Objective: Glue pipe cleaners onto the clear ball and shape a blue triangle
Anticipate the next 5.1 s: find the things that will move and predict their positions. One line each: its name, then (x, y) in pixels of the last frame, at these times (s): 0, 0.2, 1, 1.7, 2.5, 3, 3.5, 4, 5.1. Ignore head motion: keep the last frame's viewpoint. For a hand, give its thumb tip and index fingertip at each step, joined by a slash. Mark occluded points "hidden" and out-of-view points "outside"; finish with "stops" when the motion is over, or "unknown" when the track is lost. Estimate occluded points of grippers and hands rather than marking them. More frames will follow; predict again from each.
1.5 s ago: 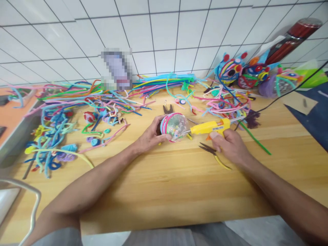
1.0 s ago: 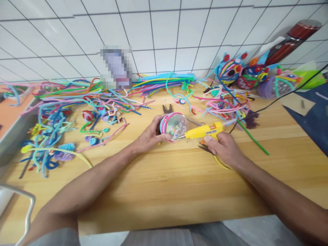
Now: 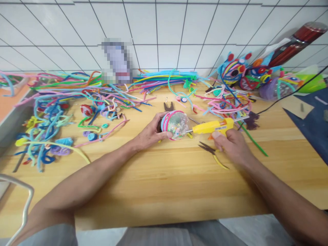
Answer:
yellow hot glue gun: (214, 127) (210, 129) (214, 128) (214, 127) (212, 127) (211, 128) (207, 131) hidden (212, 128)

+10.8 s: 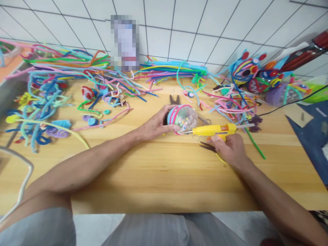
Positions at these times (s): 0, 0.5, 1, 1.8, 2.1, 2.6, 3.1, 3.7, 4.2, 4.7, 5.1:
clear ball wrapped with pink and blue pipe cleaners: (182, 120) (182, 120) (183, 120) (180, 121) (180, 121) (180, 121) (179, 121) (176, 115) (178, 119) (179, 120) (180, 121)
yellow hot glue gun: hidden (216, 132) (237, 125) (266, 116) (300, 124) (290, 130) stops
small metal scissors: (204, 120) (204, 120) (204, 120) (204, 120) (204, 120) (204, 120) (202, 119) (204, 133) (199, 128) (203, 128) (205, 131)
left hand: (180, 131)/(181, 108) (180, 130)/(181, 108) (181, 130)/(181, 108) (181, 136)/(178, 109) (180, 135)/(177, 108) (180, 135)/(178, 107) (179, 133)/(178, 106) (170, 116)/(169, 107) (177, 123)/(173, 108) (179, 125)/(174, 108) (181, 128)/(174, 109)

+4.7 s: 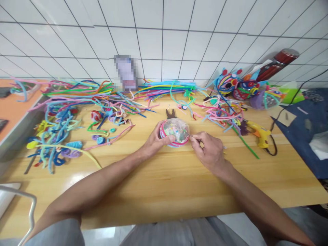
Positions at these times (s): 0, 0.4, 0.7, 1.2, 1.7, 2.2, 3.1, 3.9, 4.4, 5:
left hand: (175, 138)/(170, 121) (177, 140)/(170, 123) (178, 140)/(172, 123) (177, 142)/(173, 123) (172, 135)/(172, 123) (172, 139)/(175, 125) (178, 145)/(173, 123) stops

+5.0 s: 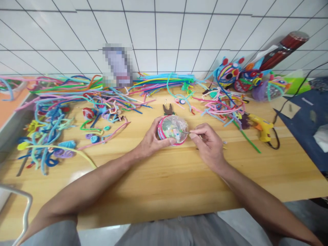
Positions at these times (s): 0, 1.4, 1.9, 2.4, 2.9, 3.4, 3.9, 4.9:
clear ball wrapped with pink and blue pipe cleaners: (173, 130) (173, 130) (173, 129) (173, 130) (173, 130) (175, 131) (171, 135) (169, 138)
small metal scissors: (194, 133) (195, 132) (194, 132) (194, 131) (194, 132) (199, 129) (195, 137) (193, 139)
left hand: (176, 142)/(169, 118) (176, 143)/(168, 118) (176, 140)/(168, 117) (176, 143)/(169, 118) (177, 143)/(169, 118) (180, 145)/(170, 119) (180, 153)/(173, 118) (178, 146)/(175, 124)
right hand: (191, 134)/(191, 135) (191, 132)/(191, 135) (190, 133)/(190, 135) (191, 131)/(191, 134) (191, 132)/(191, 136) (196, 129)/(197, 131) (191, 137)/(192, 138) (193, 137)/(192, 140)

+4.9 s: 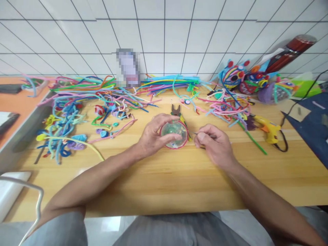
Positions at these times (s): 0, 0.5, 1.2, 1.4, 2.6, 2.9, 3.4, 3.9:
small metal scissors: (198, 136) (194, 136) (193, 136) (192, 137) (196, 138) (198, 136) (212, 119) hidden
left hand: (183, 140)/(181, 120) (176, 132)/(175, 109) (183, 147)/(176, 111) (182, 148)/(176, 112) (184, 152)/(178, 116) (184, 156)/(178, 116) (165, 112)/(166, 112) (158, 106)/(157, 114)
right hand: (198, 133)/(197, 137) (190, 135)/(189, 135) (189, 135)/(188, 136) (189, 135)/(188, 137) (192, 138)/(192, 140) (196, 133)/(196, 135) (210, 121)/(209, 121) (199, 125)/(197, 117)

